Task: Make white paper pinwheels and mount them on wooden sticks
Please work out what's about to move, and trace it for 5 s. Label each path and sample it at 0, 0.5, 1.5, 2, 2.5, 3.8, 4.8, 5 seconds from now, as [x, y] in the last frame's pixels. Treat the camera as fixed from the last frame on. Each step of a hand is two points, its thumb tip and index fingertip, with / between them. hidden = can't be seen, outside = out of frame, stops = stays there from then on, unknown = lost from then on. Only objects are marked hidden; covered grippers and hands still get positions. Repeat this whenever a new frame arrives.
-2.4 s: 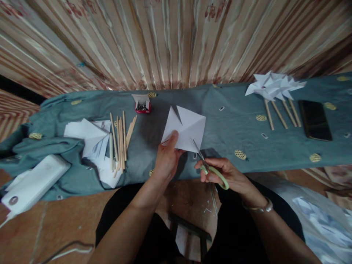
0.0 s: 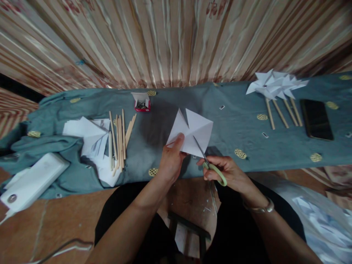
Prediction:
white paper square with diagonal cuts: [190, 133] [191, 133] [185, 129] [201, 139] [215, 153] [203, 125] stops
green-handled scissors: [208, 164] [209, 163] [213, 168] [253, 147] [244, 147] [224, 172] [220, 169] [220, 169]
left hand: [187, 133]/[186, 136] [188, 134]/[187, 136] [181, 129]/[179, 128] [195, 136]/[195, 134] unknown
right hand: [202, 176]/[198, 167] [202, 175]/[198, 167] [211, 183]/[203, 174] [245, 154]/[236, 145] [228, 156]/[227, 149] [220, 182]/[208, 173] [214, 179]/[207, 174] [214, 179]/[207, 174]

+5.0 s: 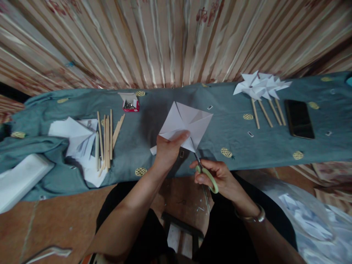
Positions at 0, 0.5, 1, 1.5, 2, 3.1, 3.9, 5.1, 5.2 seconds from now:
white paper square with diagonal cuts: [186, 127] [185, 126] [188, 128] [192, 130] [192, 129] [195, 131] [194, 130] [187, 126] [184, 125]
left hand: [191, 130]/[184, 131] [190, 130]/[184, 132] [190, 135]/[182, 140] [192, 137]/[187, 139] [192, 137]/[187, 138] [194, 139]/[189, 139] [194, 139]/[189, 139] [187, 134]/[185, 133] [184, 132]/[183, 131]
right hand: [194, 177]/[191, 173] [192, 179]/[192, 171] [193, 176]/[193, 171] [194, 175]/[193, 170] [193, 175]/[194, 169] [193, 175]/[194, 168] [193, 174]/[194, 168] [194, 179]/[195, 171] [200, 176]/[200, 168]

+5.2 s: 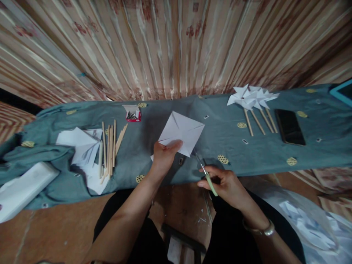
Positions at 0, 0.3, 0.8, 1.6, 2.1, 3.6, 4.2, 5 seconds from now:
white paper square with diagonal cuts: [182, 133] [189, 141] [198, 151] [194, 151] stops
green-handled scissors: [206, 173] [221, 159] [229, 147] [223, 137] [219, 138] stops
green and white glue stick: [163, 154] [163, 154] [163, 154] [165, 155] [158, 143] [199, 146] [198, 148] [191, 144]
left hand: [182, 141]/[182, 139] [187, 149]/[186, 146] [192, 159]/[189, 137] [169, 157]/[171, 145] [160, 150]/[161, 144] [197, 174]/[198, 159] stops
right hand: [199, 182]/[198, 174] [220, 166]/[225, 157] [231, 155]/[234, 150] [225, 139]/[227, 139] [202, 147]/[201, 141] [204, 145]/[207, 145] [207, 147]/[209, 144] [196, 145]/[200, 142]

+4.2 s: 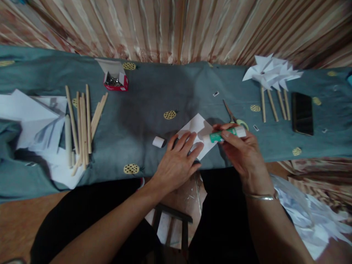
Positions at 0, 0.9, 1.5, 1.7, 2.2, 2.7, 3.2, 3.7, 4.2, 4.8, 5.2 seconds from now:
green and white glue stick: [225, 135] [215, 125] [211, 125] [209, 127] [213, 126] [213, 125] [210, 126] [216, 126] [235, 120] [198, 137] [193, 137]
white glue stick cap: [158, 142] [158, 142] [158, 142] [158, 142] [158, 142] [158, 142] [158, 142] [158, 142] [162, 142] [165, 141] [167, 141]
left hand: [199, 164]/[202, 146] [200, 164]/[202, 146] [200, 163]/[203, 146] [200, 164]/[203, 146] [200, 164]/[203, 147] [200, 164]/[203, 147] [200, 163]/[204, 147] [200, 164]/[203, 147] [188, 157]/[192, 135] [167, 145]/[170, 136] [173, 146]/[173, 136]
right hand: [220, 133]/[223, 129] [202, 129]/[207, 125] [197, 130]/[203, 127] [195, 133]/[202, 128] [200, 132]/[205, 129] [200, 130]/[205, 127] [197, 131]/[202, 128] [204, 130]/[209, 128] [248, 112]/[238, 118] [208, 135]/[204, 134] [199, 138]/[197, 135]

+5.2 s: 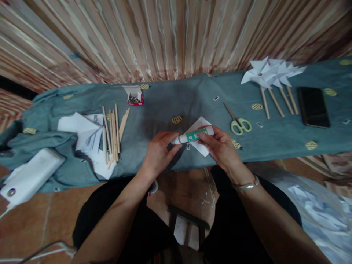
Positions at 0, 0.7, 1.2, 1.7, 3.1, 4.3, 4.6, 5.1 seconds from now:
green and white glue stick: [196, 135] [193, 138] [175, 130] [168, 130] stops
white glue stick cap: [175, 140] [178, 141] [163, 137] [156, 136] stops
left hand: [180, 144]/[180, 136] [183, 145]/[182, 137] [168, 138]/[168, 134] [194, 152]/[198, 144] [200, 154]/[205, 149] [203, 157]/[209, 149] stops
right hand: [199, 134]/[199, 133] [195, 136]/[196, 137] [207, 135]/[207, 130] [214, 152]/[207, 143] [210, 145]/[207, 145] [210, 145]/[205, 147] [210, 145]/[204, 147] [209, 147]/[200, 141]

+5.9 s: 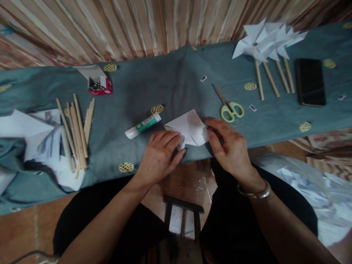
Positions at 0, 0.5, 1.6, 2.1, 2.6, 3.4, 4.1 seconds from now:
white paper square with diagonal cuts: [188, 131] [184, 136] [180, 137] stops
left hand: [184, 150]/[185, 139] [180, 145]/[183, 135] [184, 156]/[189, 152] [182, 161]/[186, 159] [182, 163]/[185, 161] [183, 163]/[191, 154] [184, 161]/[189, 153]
right hand: [210, 134]/[202, 124] [206, 146]/[197, 136] [198, 151]/[192, 146] [191, 147]/[189, 148] [189, 142]/[188, 145] [190, 141]/[188, 145] [188, 146]/[179, 145]

